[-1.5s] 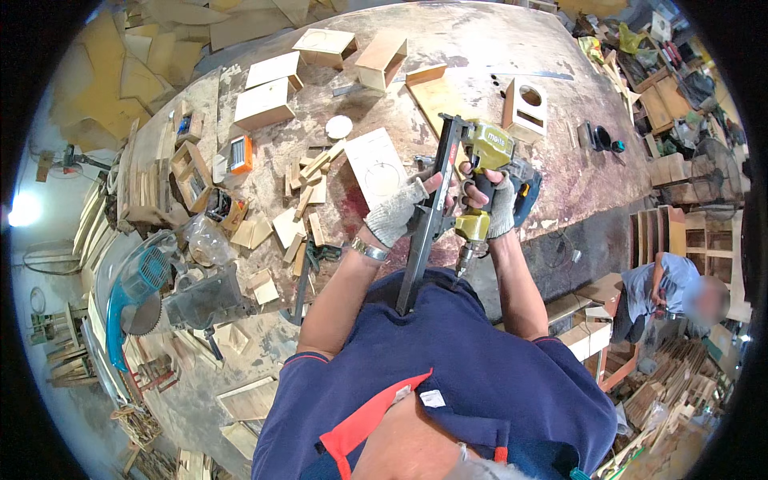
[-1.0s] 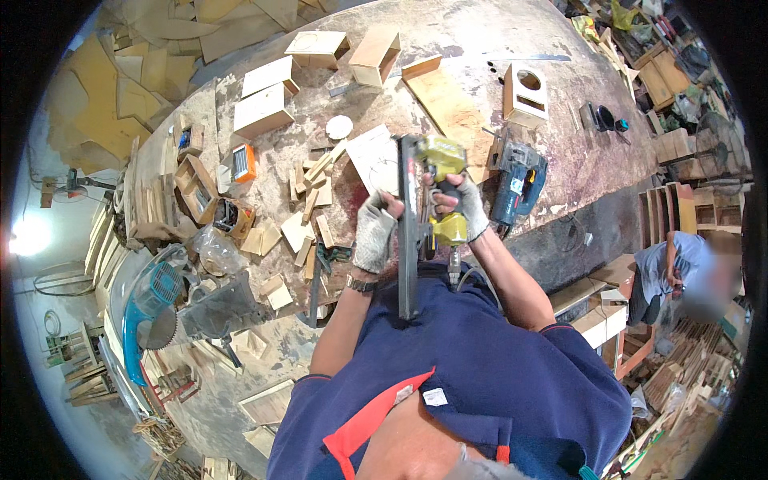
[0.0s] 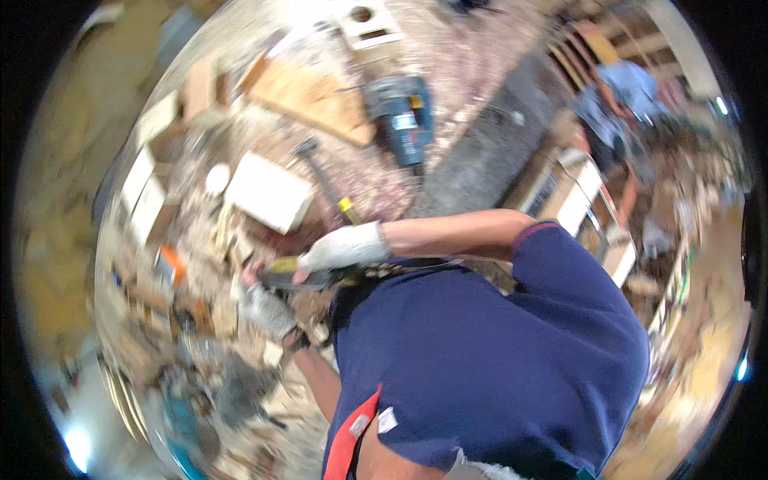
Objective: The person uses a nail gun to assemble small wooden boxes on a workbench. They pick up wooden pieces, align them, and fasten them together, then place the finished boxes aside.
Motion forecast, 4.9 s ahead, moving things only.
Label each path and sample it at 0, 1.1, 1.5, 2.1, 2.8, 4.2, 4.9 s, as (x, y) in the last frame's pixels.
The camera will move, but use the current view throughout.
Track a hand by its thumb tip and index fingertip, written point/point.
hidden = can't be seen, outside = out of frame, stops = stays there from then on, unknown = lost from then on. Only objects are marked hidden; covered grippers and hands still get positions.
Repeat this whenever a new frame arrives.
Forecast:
yellow pneumatic nail gun: (310, 271) (428, 146) (436, 168) (354, 180) (356, 184) (411, 159) (328, 170)
pale wooden box with pencilled circle: (269, 192) (263, 189) (283, 189) (289, 180) (289, 176) (262, 199) (276, 188)
left hand: (245, 275)/(257, 264) (288, 167)/(236, 184) (276, 193)/(257, 200) (286, 189)/(267, 205) (289, 187)/(268, 202) (294, 193)/(276, 177) (274, 186)/(241, 187)
right hand: (294, 284)/(303, 287) (426, 161)/(434, 149) (414, 180)/(423, 182) (333, 215)/(326, 192) (333, 213)/(323, 190) (389, 181)/(389, 161) (309, 202)/(304, 181)

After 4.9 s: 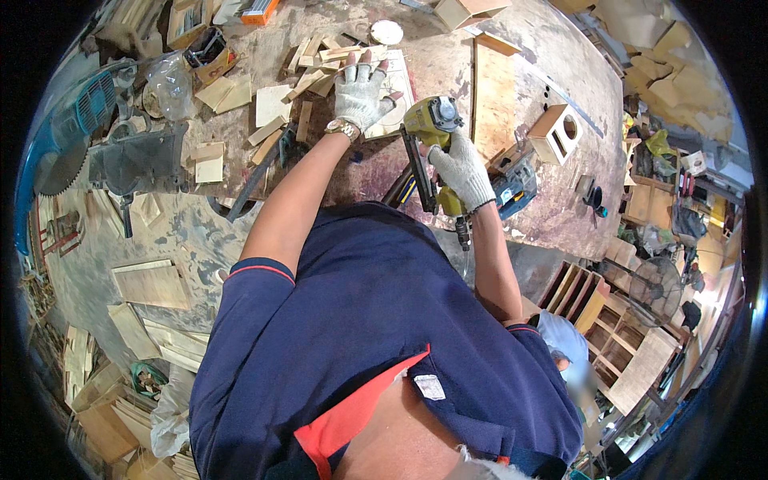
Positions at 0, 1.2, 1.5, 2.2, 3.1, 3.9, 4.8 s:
yellow pneumatic nail gun: (434, 144) (419, 143) (418, 149) (439, 166) (447, 169) stops
pale wooden box with pencilled circle: (384, 94) (382, 93) (382, 92) (381, 94) (441, 55) (456, 54) (542, 74)
left hand: (398, 95)/(384, 61) (400, 94)/(387, 61) (401, 93)/(386, 61) (387, 87)/(357, 61) (424, 64)/(400, 44) (379, 106)/(374, 80) (376, 120)/(378, 95)
right hand: (425, 147)/(435, 132) (410, 150)/(425, 127) (411, 154)/(424, 133) (417, 169)/(453, 150) (432, 83)/(453, 85) (412, 58)/(456, 52) (524, 65)/(543, 74)

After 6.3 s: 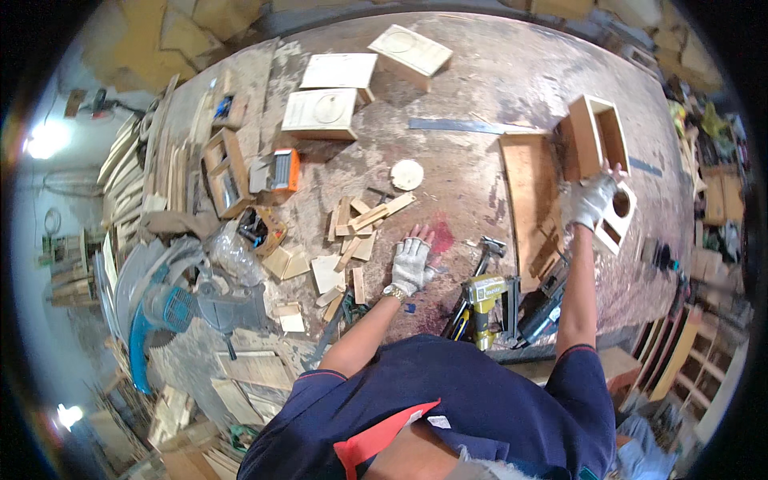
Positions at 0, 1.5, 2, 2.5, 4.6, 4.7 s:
wooden box with pencilled circle and brown side: (319, 114) (440, 264) (443, 234) (441, 239) stops
small pale plywood panel: (278, 260) (278, 260) (278, 260) (280, 250) (430, 302) (430, 302)
left hand: (437, 258)/(430, 230) (415, 301)/(415, 283) (358, 280)/(354, 265) (290, 252)/(279, 246) (421, 295)/(421, 266) (420, 294)/(420, 265)
right hand: (578, 178)/(607, 159) (438, 280)/(437, 273) (451, 247)/(449, 250) (449, 276)/(458, 262) (449, 296)/(447, 283) (449, 295)/(447, 282)

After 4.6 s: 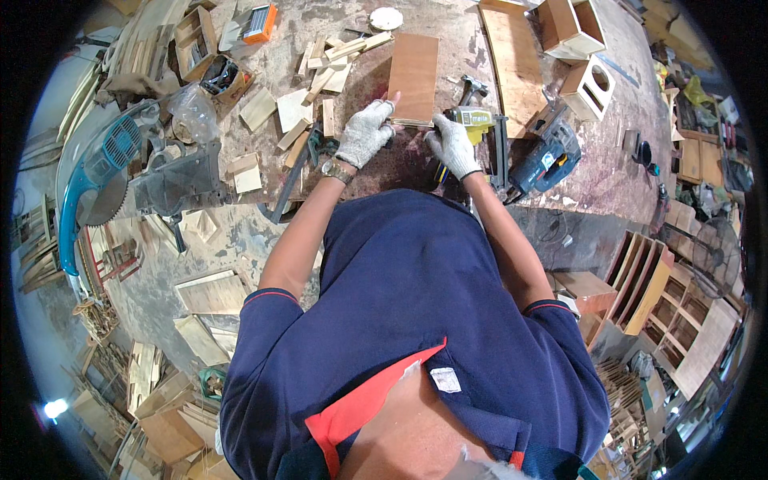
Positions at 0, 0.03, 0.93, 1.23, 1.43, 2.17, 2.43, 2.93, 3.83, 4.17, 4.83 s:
small pale plywood panel: (412, 124) (412, 124) (405, 115) (407, 114) (407, 113) stops
left hand: (399, 127)/(399, 90) (398, 126)/(399, 89) (381, 115)/(373, 74) (385, 125)/(362, 86) (392, 129)/(365, 87) (408, 114)/(376, 87) (404, 112)/(377, 89) (401, 113)/(380, 87) (419, 115)/(370, 86) (416, 107)/(377, 87) (412, 101)/(395, 93)
right hand: (429, 133)/(427, 119) (429, 132)/(427, 118) (421, 122)/(432, 121) (426, 121)/(431, 115) (426, 120)/(431, 114) (420, 120)/(435, 118) (416, 119)/(433, 117) (418, 120)/(421, 113) (422, 121)/(427, 116) (421, 119)/(433, 120) (416, 117)/(417, 106)

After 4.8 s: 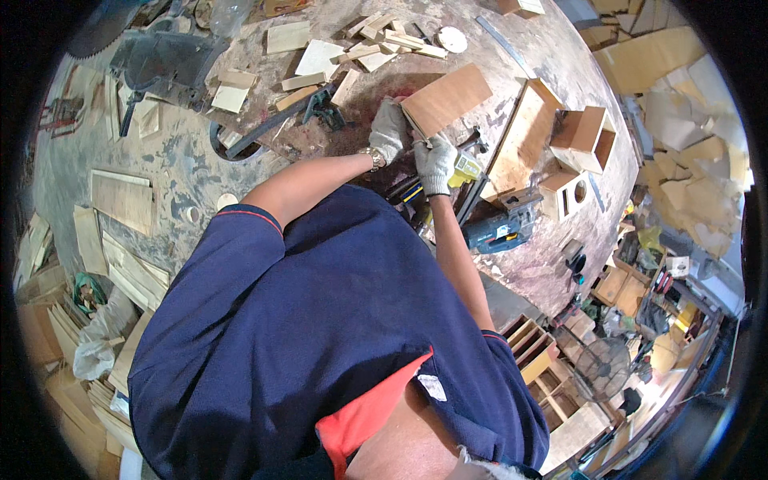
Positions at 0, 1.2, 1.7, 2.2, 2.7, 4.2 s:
small pale plywood panel: (414, 125) (410, 124) (404, 125) (398, 123) (411, 124) (410, 116)
left hand: (416, 121)/(406, 105) (425, 134)/(403, 100) (393, 112)/(427, 94) (389, 113)/(409, 98) (413, 125)/(434, 132) (408, 117)/(439, 141)
right hand: (415, 138)/(420, 128) (422, 135)/(418, 139) (413, 131)/(410, 122) (394, 128)/(397, 114) (398, 117)/(407, 116) (406, 110)/(419, 105)

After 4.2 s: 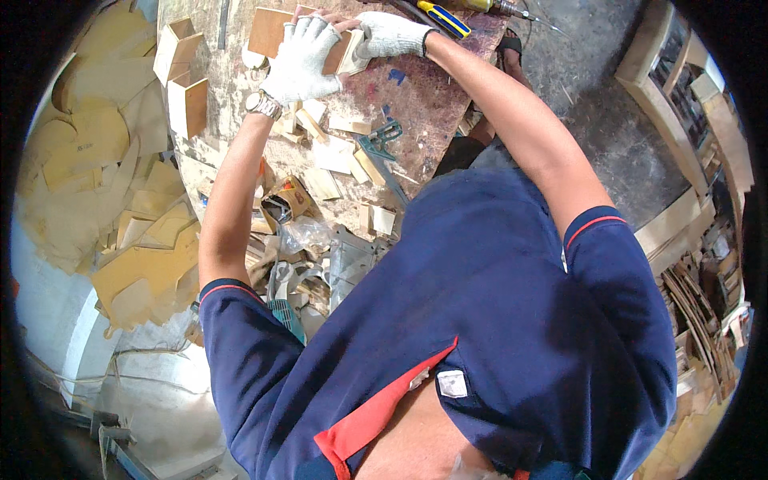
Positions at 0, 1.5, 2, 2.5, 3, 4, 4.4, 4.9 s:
yellow pneumatic nail gun: (474, 5) (474, 5) (474, 5) (474, 5) outside (381, 27) (381, 27) (367, 39)
wooden box with pencilled circle and brown side: (300, 41) (304, 39) (303, 39) (306, 38) (304, 37) (317, 34) (322, 30) (324, 30)
small pale plywood panel: (353, 53) (361, 51) (361, 52) (367, 48) (368, 44) (357, 48) (363, 43) (366, 44)
left hand: (349, 64)/(358, 22) (357, 59)/(358, 32) (355, 57)/(357, 31) (361, 57)/(353, 30) (359, 56)/(355, 23) (336, 18)/outside (340, 17)/outside (344, 6)/outside
right hand: (353, 54)/(343, 40) (358, 60)/(344, 44) (360, 64)/(351, 48) (363, 60)/(360, 49) (446, 9)/outside (397, 38)/outside (394, 44)/outside (382, 54)/(372, 6)

